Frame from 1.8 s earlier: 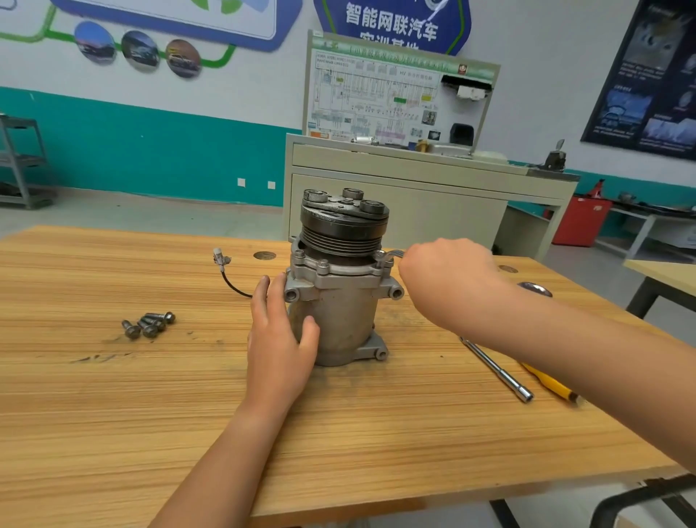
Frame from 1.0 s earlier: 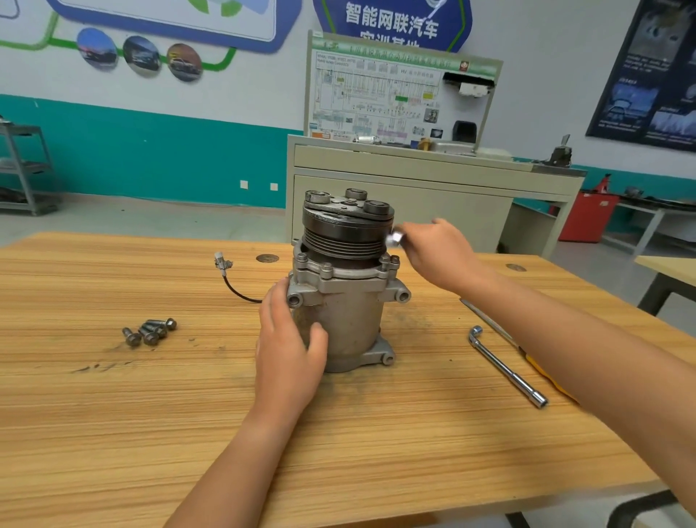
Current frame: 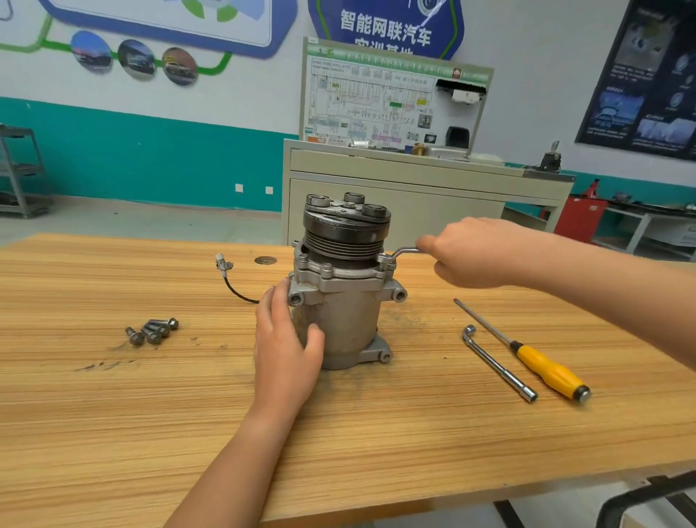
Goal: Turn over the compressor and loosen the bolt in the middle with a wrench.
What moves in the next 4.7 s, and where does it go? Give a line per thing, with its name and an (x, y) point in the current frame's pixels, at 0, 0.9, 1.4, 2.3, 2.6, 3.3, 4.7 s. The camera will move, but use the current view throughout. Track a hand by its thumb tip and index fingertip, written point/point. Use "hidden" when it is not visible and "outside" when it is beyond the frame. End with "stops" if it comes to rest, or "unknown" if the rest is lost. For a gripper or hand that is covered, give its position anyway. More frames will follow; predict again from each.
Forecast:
offset ring wrench: (446, 248) (452, 272) (454, 258) (457, 273) (464, 270) (448, 250) (464, 266)
right hand: (431, 250)/(419, 243) (440, 268)/(420, 258) (425, 261)/(416, 250) (441, 268)/(411, 242) (430, 263)/(407, 245) (431, 248)/(401, 232) (442, 255)/(409, 236)

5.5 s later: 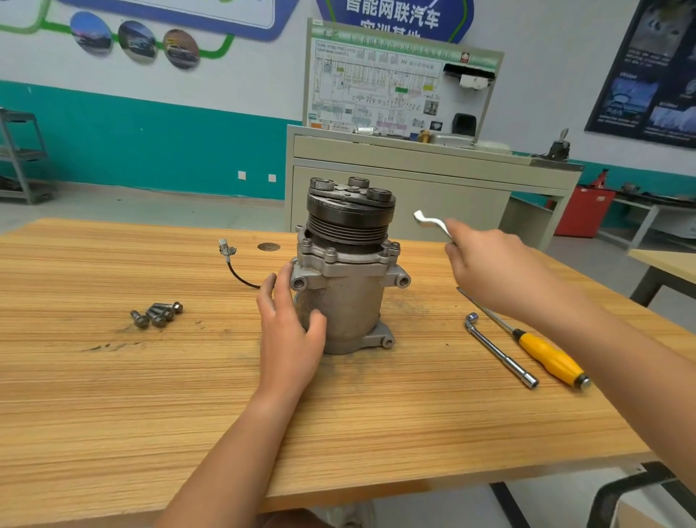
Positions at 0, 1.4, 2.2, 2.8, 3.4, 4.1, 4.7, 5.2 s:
offset ring wrench: (470, 242) (438, 245) (440, 302) (434, 298) (419, 295) (438, 284) (452, 296) (457, 277)
long dark bolt: (396, 248) (396, 248) (417, 137) (119, 339) stops
left hand: (313, 307)/(288, 258) (315, 288)/(290, 248) (416, 130)/(426, 119) (131, 344)/(134, 338) (324, 297)/(307, 257) (372, 302)/(310, 247) (356, 284)/(317, 238) (271, 246)/(276, 245)
right hand: (449, 237)/(442, 229) (433, 238)/(427, 243) (442, 284)/(436, 282) (419, 291)/(405, 294) (414, 300)/(399, 295) (409, 262)/(414, 275) (428, 285)/(414, 260) (454, 273)/(419, 247)

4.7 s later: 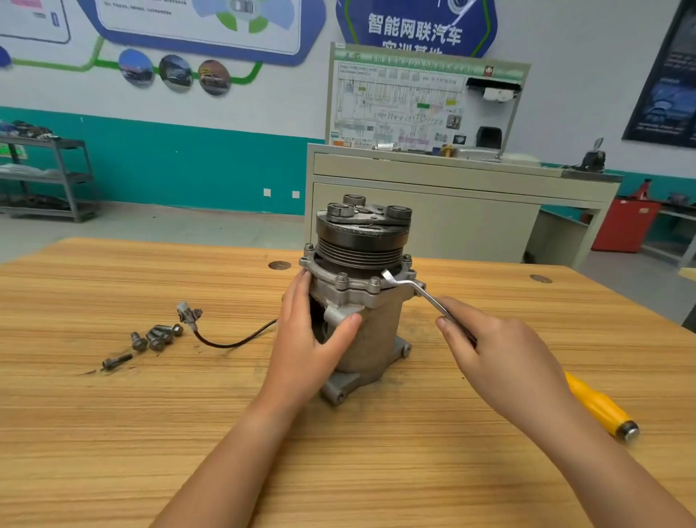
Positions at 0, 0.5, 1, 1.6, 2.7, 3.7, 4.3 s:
metal compressor with pulley: (357, 296) (356, 298) (355, 298) (344, 299) stops
offset ring wrench: (462, 329) (467, 307) (471, 301) (473, 282) (462, 248) (472, 271) (470, 241)
left hand: (356, 312)/(316, 260) (271, 268)/(278, 266) (290, 288)/(304, 297) (281, 299)/(290, 316) (272, 282)/(284, 309) (277, 296)/(291, 313) (272, 295)/(284, 319)
right hand: (435, 315)/(420, 286) (464, 303)/(424, 273) (472, 296)/(424, 263) (456, 275)/(447, 278) (444, 247)/(434, 230) (459, 269)/(424, 247) (458, 254)/(450, 220)

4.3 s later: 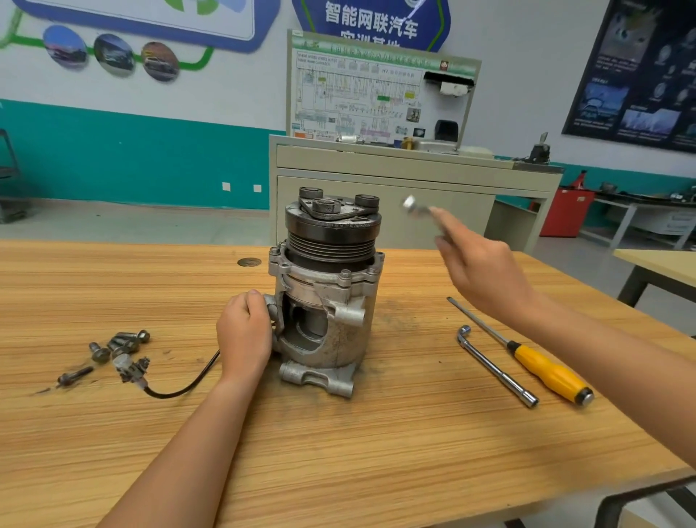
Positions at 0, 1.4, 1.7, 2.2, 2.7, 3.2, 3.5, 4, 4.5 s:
offset ring wrench: (445, 231) (411, 239) (456, 269) (458, 288) (456, 260) (435, 219) (458, 298) (449, 285) (412, 236)
right hand: (434, 244)/(425, 211) (410, 248)/(398, 230) (442, 270)/(421, 231) (454, 286)/(410, 238) (453, 258)/(412, 238) (421, 230)/(413, 206) (442, 289)/(413, 237) (423, 286)/(394, 259) (430, 248)/(415, 244)

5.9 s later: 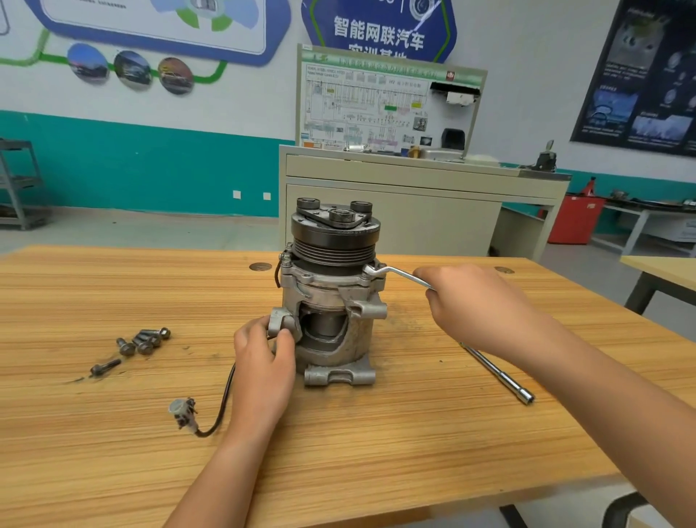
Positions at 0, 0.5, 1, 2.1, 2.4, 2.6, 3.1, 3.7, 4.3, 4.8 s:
offset ring wrench: (446, 294) (448, 283) (400, 250) (438, 288) (440, 278) (441, 272) (412, 245) (443, 289) (448, 294) (448, 270)
left hand: (281, 327)/(275, 310) (277, 331)/(271, 313) (270, 333)/(275, 313) (287, 337)/(271, 309) stops
right hand: (435, 285)/(413, 280) (416, 280)/(413, 273) (412, 250)/(389, 240) (443, 286)/(405, 263) (437, 279)/(400, 261) (428, 269)/(383, 244) (431, 247)/(407, 237) (424, 279)/(406, 252) (447, 290)/(410, 261) (428, 272)/(399, 258)

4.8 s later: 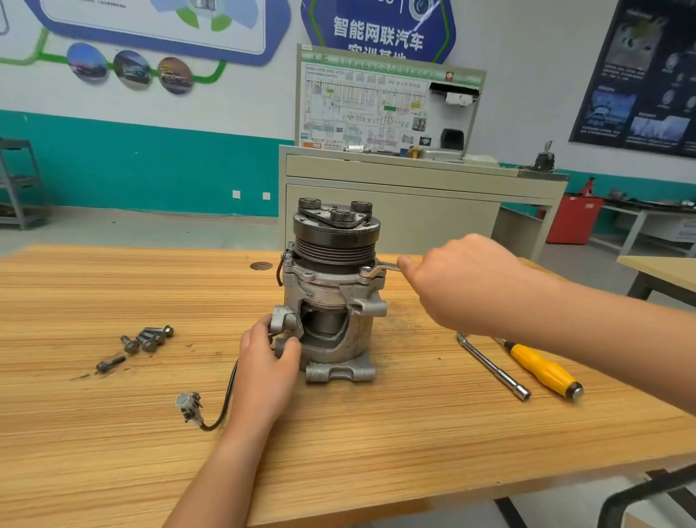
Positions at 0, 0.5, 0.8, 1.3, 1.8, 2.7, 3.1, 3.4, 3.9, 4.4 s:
offset ring wrench: (446, 269) (433, 248) (451, 276) (445, 277) (412, 245) (453, 281) (458, 268) (452, 269) (457, 260) (460, 255)
right hand: (427, 270)/(398, 257) (432, 254)/(406, 242) (420, 276)/(398, 254) (422, 277)/(420, 276) (423, 246)/(398, 239) (432, 270)/(403, 249) (440, 262)/(414, 245) (435, 266)/(411, 247) (435, 254)/(412, 248) (437, 251)/(408, 237)

